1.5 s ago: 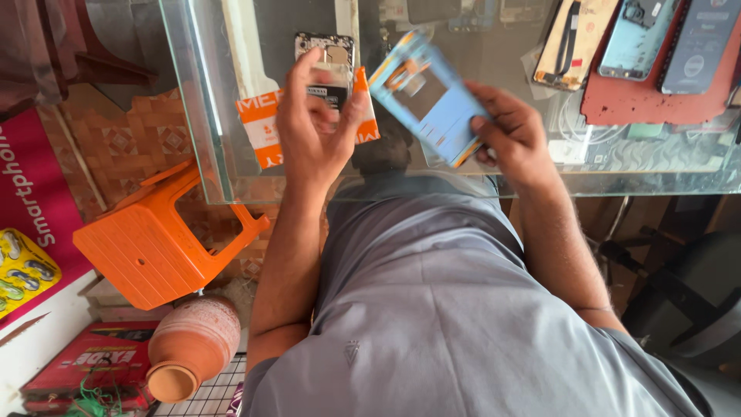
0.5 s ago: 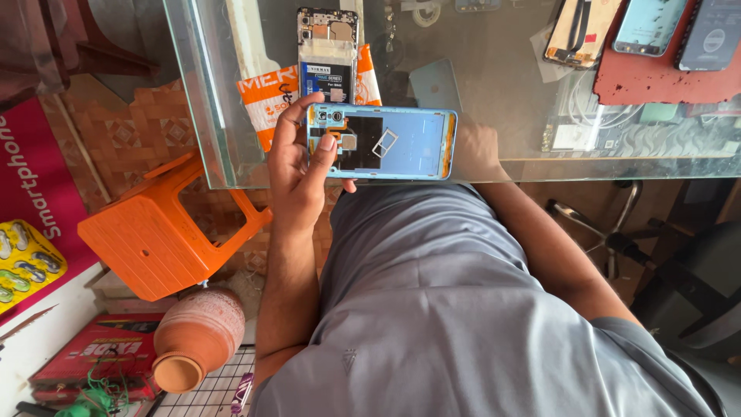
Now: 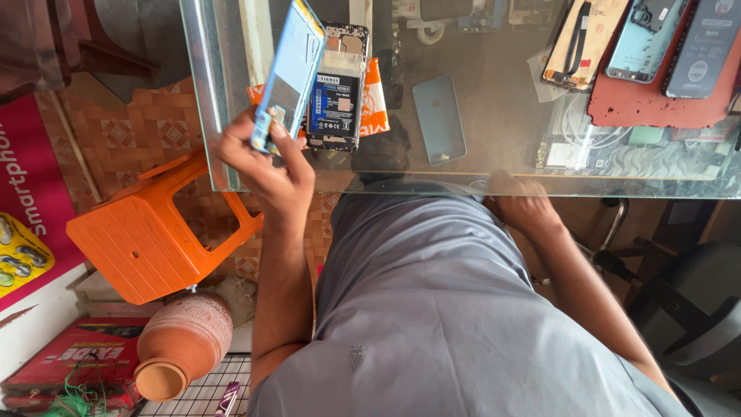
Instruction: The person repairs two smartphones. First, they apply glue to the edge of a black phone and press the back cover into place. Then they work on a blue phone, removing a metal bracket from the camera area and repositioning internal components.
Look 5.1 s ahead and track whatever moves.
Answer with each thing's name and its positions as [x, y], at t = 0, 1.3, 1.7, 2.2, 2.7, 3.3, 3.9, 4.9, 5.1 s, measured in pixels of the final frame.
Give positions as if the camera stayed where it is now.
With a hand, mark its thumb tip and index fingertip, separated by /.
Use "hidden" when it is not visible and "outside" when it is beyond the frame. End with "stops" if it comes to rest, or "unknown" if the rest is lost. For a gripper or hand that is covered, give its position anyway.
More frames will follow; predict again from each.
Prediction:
light blue phone back cover: [289, 72] [459, 196] [438, 204] [453, 210] [455, 212] [459, 211] [465, 213] [465, 208] [433, 200]
left hand: [280, 126]/[254, 123] [408, 185]/[418, 150] [411, 175]/[420, 134] [439, 173]/[439, 142] [452, 175]/[449, 151] [453, 173]/[445, 143] [464, 177]/[450, 141] [459, 168]/[445, 137] [414, 156]/[400, 129]
right hand: [483, 192]/[491, 183] [491, 164]/[485, 138] [476, 182]/[468, 167] [471, 172]/[464, 170] [476, 175]/[473, 176] [482, 172]/[468, 150] [481, 176]/[480, 161] [492, 138]/[482, 145] [474, 95]/[473, 91]

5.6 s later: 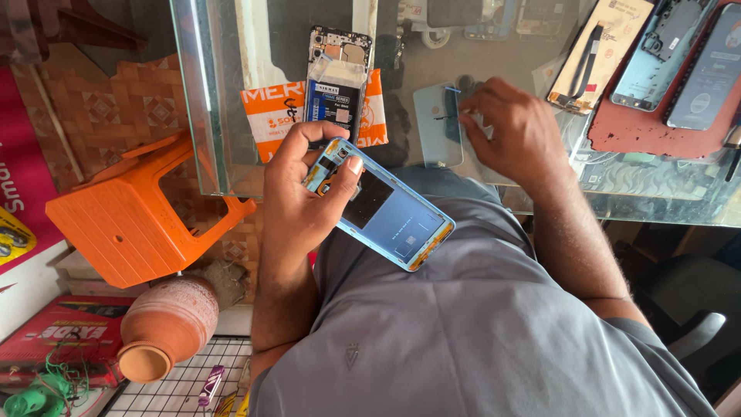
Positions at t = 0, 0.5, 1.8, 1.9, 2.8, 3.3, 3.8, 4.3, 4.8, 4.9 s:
light blue phone back cover: [380, 205] [400, 212] [415, 209] [418, 210] [387, 131] [403, 86] [404, 78] [387, 67] [330, 78] [337, 95]
thin black strip: [445, 117] [443, 112] hidden hidden [481, 96] [493, 90] [500, 91] [507, 92] hidden hidden
left hand: [357, 161]/[344, 137] [389, 173]/[378, 145] [404, 164]/[400, 133] [406, 164]/[403, 134] [373, 103]/[367, 76] [400, 114]/[407, 105] [413, 131]/[413, 127] [403, 128]/[401, 128] [291, 103]/[264, 82] [286, 101]/[257, 75]
right hand: [468, 115]/[467, 104] [452, 114]/[460, 109] [441, 191]/[439, 177] [443, 192]/[442, 179] [467, 117]/[460, 99] [481, 119]/[478, 106] [488, 114]/[487, 107] [486, 116]/[489, 110] [487, 119]/[493, 112] [486, 123]/[493, 114]

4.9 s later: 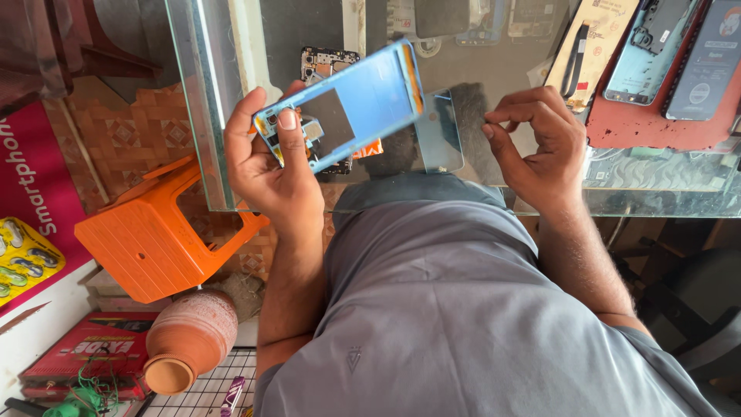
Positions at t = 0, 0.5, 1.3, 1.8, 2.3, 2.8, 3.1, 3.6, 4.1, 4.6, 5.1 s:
light blue phone back cover: [339, 108] [373, 127] [437, 131] [451, 129] [328, 152] [431, 215] [432, 221] [435, 217] [439, 214] stops
thin black strip: hidden hidden hidden hidden [516, 81] [472, 152] [443, 200] [448, 191] [445, 177] hidden hidden
left hand: [290, 118]/[262, 94] [344, 151]/[329, 135] [408, 182]/[406, 177] [418, 182]/[411, 177] [285, 143]/[270, 128] [410, 194]/[412, 177] [419, 205]/[422, 186] [429, 200]/[432, 176] [433, 189]/[435, 159] [434, 191]/[439, 163] [434, 189]/[438, 164]
right hand: [488, 126]/[495, 116] [480, 125]/[482, 115] [444, 113]/[457, 99] [453, 97]/[473, 95] [518, 86]/[524, 71] [467, 193]/[462, 178] [457, 211]/[453, 195] [468, 194]/[456, 187] [465, 184]/[459, 183] [464, 188]/[460, 187] [464, 191]/[462, 188]

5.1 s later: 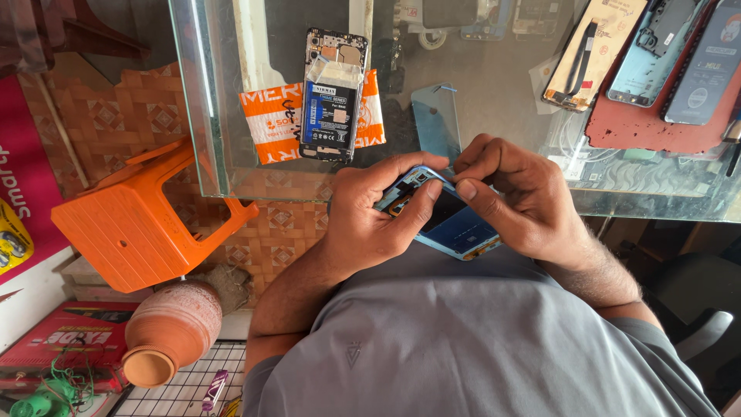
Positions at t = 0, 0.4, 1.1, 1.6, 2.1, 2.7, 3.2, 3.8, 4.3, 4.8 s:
light blue phone back cover: [442, 213] [443, 211] [444, 203] [447, 206] [445, 206] [444, 208] [442, 206] [444, 205] [450, 203] [462, 189]
left hand: [436, 188]/[441, 163] [432, 179]/[437, 150] [429, 170]/[435, 144] [430, 172]/[437, 155] [434, 175]/[435, 162] [435, 177]/[438, 166] [430, 173]/[435, 159] [433, 167]/[439, 151] [434, 167]/[444, 143] [418, 173]/[430, 134]
right hand: [465, 190]/[463, 187] [459, 187]/[465, 176] [457, 173]/[460, 165] [466, 177]/[462, 174] [465, 179]/[467, 179] [464, 179]/[464, 176] [461, 189]/[458, 173] [471, 189]/[460, 168] [467, 168]/[470, 165] [469, 162]/[478, 152]

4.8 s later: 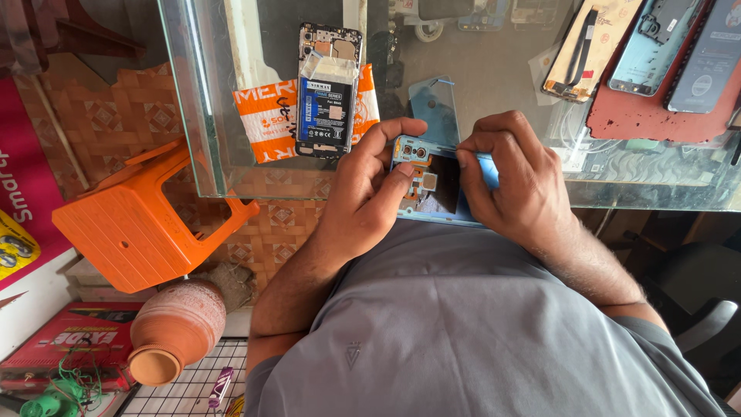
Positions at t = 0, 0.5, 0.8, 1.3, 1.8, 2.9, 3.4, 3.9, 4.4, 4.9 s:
light blue phone back cover: [456, 183] [456, 180] [457, 185] [457, 187] [457, 186] [417, 184] [359, 171] [380, 173] [435, 203] [467, 222]
thin black strip: hidden hidden hidden [452, 152] [474, 134] [520, 84] hidden hidden hidden hidden
small blue side button: [446, 81] [446, 81] [446, 81] [446, 81] [446, 81] [446, 81] [446, 81] [446, 80] [471, 106] [496, 99]
left hand: [410, 167]/[423, 127] [415, 168]/[430, 129] [416, 172]/[436, 136] [413, 175]/[434, 140] [406, 166]/[421, 121] [353, 162]/[382, 130] [294, 158]/[319, 125] [319, 158]/[343, 126] [391, 193]/[406, 167] [409, 221]/[432, 214]
right hand: [463, 155]/[471, 145] [454, 152]/[465, 145] [452, 154]/[469, 149] [455, 154]/[470, 155] [491, 136]/[500, 138] [528, 94]/[529, 101] [473, 98]/[477, 88] [464, 86]/[470, 84] [483, 111]/[492, 101] [505, 104]/[503, 102]

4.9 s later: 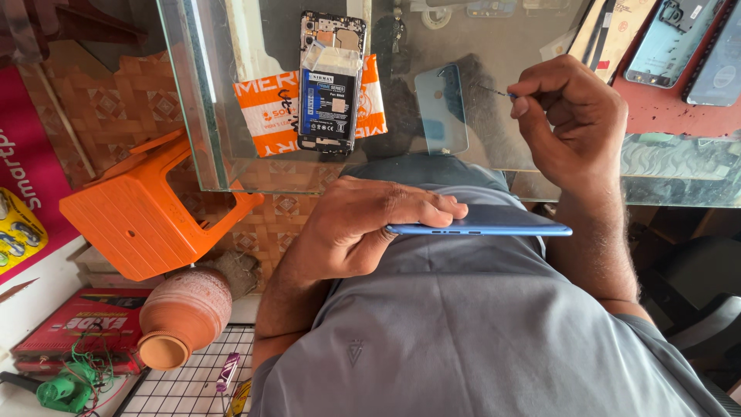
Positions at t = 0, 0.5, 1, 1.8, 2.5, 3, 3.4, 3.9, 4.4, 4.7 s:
light blue phone back cover: [477, 222] [424, 182] [394, 182] [418, 180] [427, 203] [427, 200] [433, 195] [436, 192] stops
thin black strip: hidden hidden hidden [495, 104] [454, 194] [454, 182] [453, 172] [452, 160] stops
small blue side button: [511, 95] [505, 94] [496, 84] stops
left hand: [417, 220]/[441, 214] [384, 175]/[394, 156] [360, 156]/[360, 119] [389, 149]/[387, 110] [421, 187]/[426, 177] [421, 183]/[429, 168] [425, 177]/[430, 160] [426, 172]/[433, 157] [432, 175]/[438, 156] [434, 174]/[440, 154]
right hand: [519, 98]/[517, 97] [518, 98]/[519, 88] [514, 92]/[513, 88] [499, 120]/[509, 113] [471, 200]/[471, 188] [465, 192]/[462, 182] [458, 185]/[453, 168] [476, 163]/[471, 161] [464, 167]/[464, 167] [463, 166]/[468, 165]

